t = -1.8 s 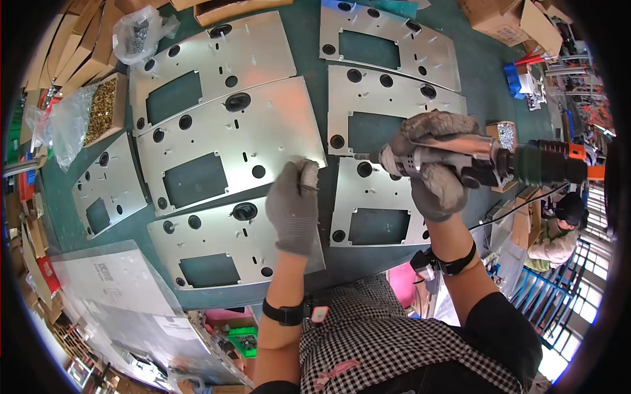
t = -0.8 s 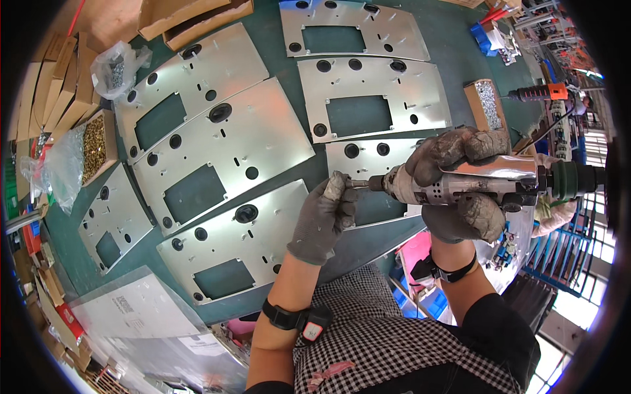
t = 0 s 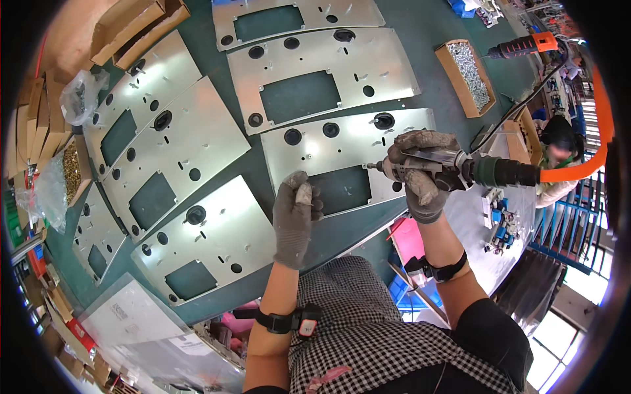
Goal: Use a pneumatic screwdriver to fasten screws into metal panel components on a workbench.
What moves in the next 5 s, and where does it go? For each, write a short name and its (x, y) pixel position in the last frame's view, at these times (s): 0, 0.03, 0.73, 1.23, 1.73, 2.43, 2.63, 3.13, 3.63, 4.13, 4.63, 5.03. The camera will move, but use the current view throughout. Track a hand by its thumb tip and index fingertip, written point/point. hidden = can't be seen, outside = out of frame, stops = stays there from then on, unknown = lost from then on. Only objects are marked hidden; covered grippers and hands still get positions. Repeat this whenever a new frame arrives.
silver pneumatic screwdriver: (452, 167) (451, 167) (441, 160) (290, 133) (267, 113) (255, 129) (297, 143) (496, 266) (491, 237) (475, 201) (470, 211) (453, 212)
handful of small silver screws: hidden hidden hidden hidden hidden hidden (51, 204) (224, 210) hidden hidden hidden (323, 239)
left hand: (307, 184)/(308, 177) (306, 184)/(306, 176) (286, 180)/(284, 165) (64, 193)/(64, 187) (58, 196)/(53, 196) (54, 191)/(58, 185) (50, 209)/(49, 201) (214, 212)/(230, 198) (322, 214)/(328, 207) (329, 211)/(337, 200) (331, 222)/(350, 229) (317, 225)/(326, 215)
right hand: (426, 181)/(405, 145) (423, 176)/(405, 143) (410, 183)/(401, 131) (296, 127)/(272, 128) (267, 127)/(256, 95) (248, 133)/(241, 126) (280, 165)/(276, 129) (427, 342)/(401, 192) (484, 244)/(436, 178) (474, 183)/(427, 160) (459, 182)/(417, 176) (452, 217)/(425, 187)

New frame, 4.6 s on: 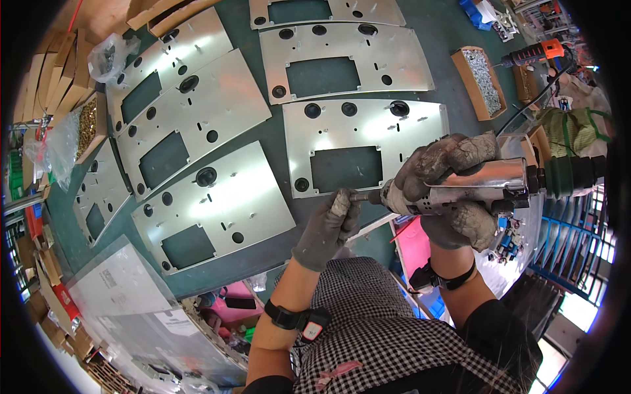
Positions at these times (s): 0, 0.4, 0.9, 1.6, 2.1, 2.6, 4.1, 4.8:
silver pneumatic screwdriver: (481, 186) (464, 189) (461, 190) (444, 189) (442, 172) (413, 149) (381, 118) (425, 178)
left hand: (342, 192)/(360, 205) (327, 198)/(337, 192) (323, 184)/(332, 184) (309, 188)/(325, 198) (293, 181)/(315, 196) (295, 180)/(312, 184) (285, 173)/(294, 172) (276, 198)/(294, 199)
right hand: (469, 156)/(430, 150) (463, 194)/(437, 163) (446, 190)/(437, 157) (420, 214)/(405, 159) (415, 191)/(397, 137) (414, 167)/(374, 119) (403, 118)/(342, 101) (376, 207)/(347, 166)

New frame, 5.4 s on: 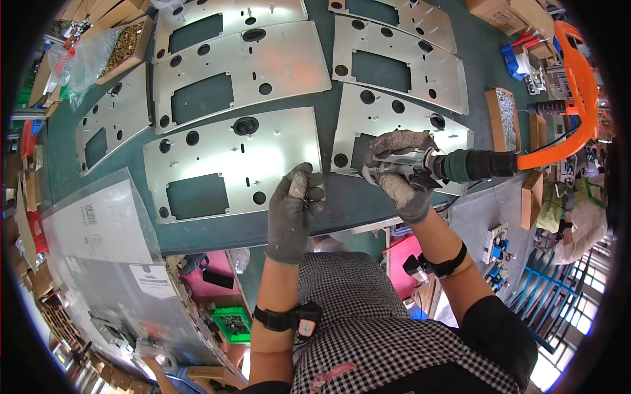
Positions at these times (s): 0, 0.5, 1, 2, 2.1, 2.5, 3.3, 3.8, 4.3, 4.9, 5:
silver pneumatic screwdriver: (424, 166) (460, 110) outside outside outside outside outside outside outside outside outside
handful of small silver screws: (307, 199) hidden hidden (180, 41) (182, 43) (182, 48) (176, 57) (172, 62) (169, 57) hidden hidden
left hand: (300, 174)/(310, 168) (270, 155)/(284, 149) (167, 67)/(192, 75) (174, 33)/(188, 32) (175, 34)/(189, 35) (182, 33)/(193, 31) (188, 36)/(204, 44) (168, 49)/(183, 49) (166, 44)/(182, 44) (151, 50)/(164, 49) (146, 50)/(162, 49)
right hand: (408, 179)/(378, 149) (466, 144)/(377, 74) outside outside outside outside outside (232, 5)/outside outside outside outside

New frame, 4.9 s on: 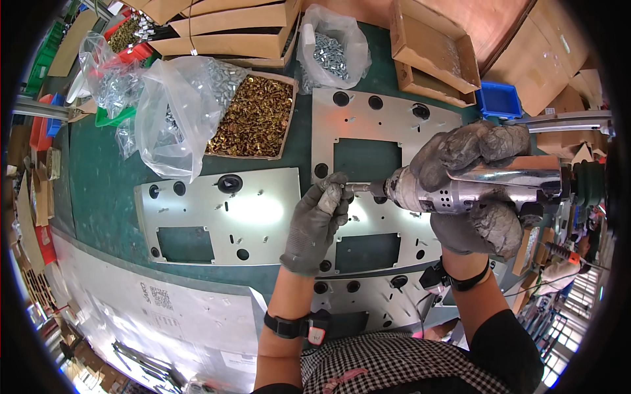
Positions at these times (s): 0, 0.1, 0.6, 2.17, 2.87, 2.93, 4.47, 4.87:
silver pneumatic screwdriver: (493, 188) (489, 185) (474, 143) (449, 167) (459, 205) (469, 219) (494, 276) (496, 293)
left hand: (331, 184)/(341, 181) (327, 184)/(340, 182) (312, 173)/(323, 169) (276, 208)/(280, 190) (317, 222)/(324, 212) (324, 227)/(330, 217) (379, 269)/(382, 263) (389, 281)/(395, 278)
right hand: (474, 188)/(447, 172) (471, 186)/(444, 169) (448, 140)/(390, 124) (435, 167)/(388, 148) (436, 218)/(429, 159) (443, 230)/(455, 171) (492, 261)/(471, 243) (490, 292)/(473, 267)

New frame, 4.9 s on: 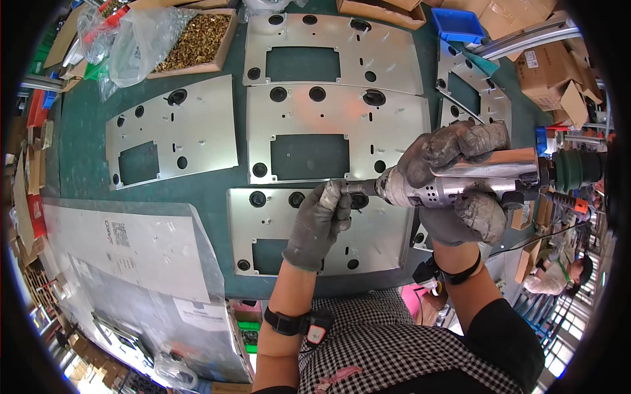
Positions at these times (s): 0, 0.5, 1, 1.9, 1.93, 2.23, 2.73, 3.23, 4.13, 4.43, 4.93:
silver pneumatic screwdriver: (481, 180) (443, 169) (454, 176) (349, 86) (351, 87) (334, 92) (339, 88) (332, 110) (354, 169) (332, 186) (371, 217)
handful of small silver screws: hidden hidden (310, 200) hidden hidden hidden hidden (251, 186) hidden hidden hidden
left hand: (333, 182)/(346, 188) (296, 200)/(304, 185) (311, 203)/(316, 192) (230, 205)/(234, 190) (228, 204)/(234, 190) (228, 190)/(237, 184) (240, 189)/(244, 178) (241, 188)/(254, 184) (243, 205)/(256, 199) (210, 207)/(217, 193) (261, 216)/(260, 206)
right hand: (473, 180)/(434, 141) (430, 167)/(384, 147) (452, 174)/(408, 154) (355, 83)/(296, 71) (341, 81)/(292, 72) (352, 88)/(283, 75) (346, 85)/(288, 73) (357, 99)/(274, 67) (349, 174)/(289, 150) (313, 204)/(277, 170) (376, 201)/(313, 169)

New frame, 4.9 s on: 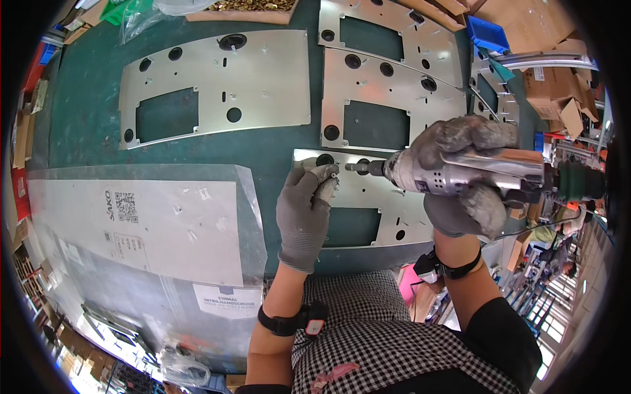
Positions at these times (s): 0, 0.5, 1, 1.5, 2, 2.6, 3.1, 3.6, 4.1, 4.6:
silver pneumatic screwdriver: (481, 175) (490, 201) (463, 229) (486, 230) (478, 202) (491, 171) (566, 241) (512, 294) (480, 284) (479, 271)
left hand: (333, 180)/(330, 169) (372, 217)/(367, 205) (349, 205)/(351, 185) (341, 195)/(341, 179) outside outside (321, 177)/(325, 174) (365, 267)/(367, 256) (362, 256)/(371, 251) (359, 257)/(370, 256)
right hand: (478, 165)/(437, 131) (477, 196)/(442, 174) (434, 240)/(410, 206) (460, 236)/(447, 209) (493, 188)/(460, 184) (504, 162)/(473, 149) (548, 287)/(555, 199) (495, 317)/(495, 271) (454, 301)/(457, 267) (467, 282)/(465, 244)

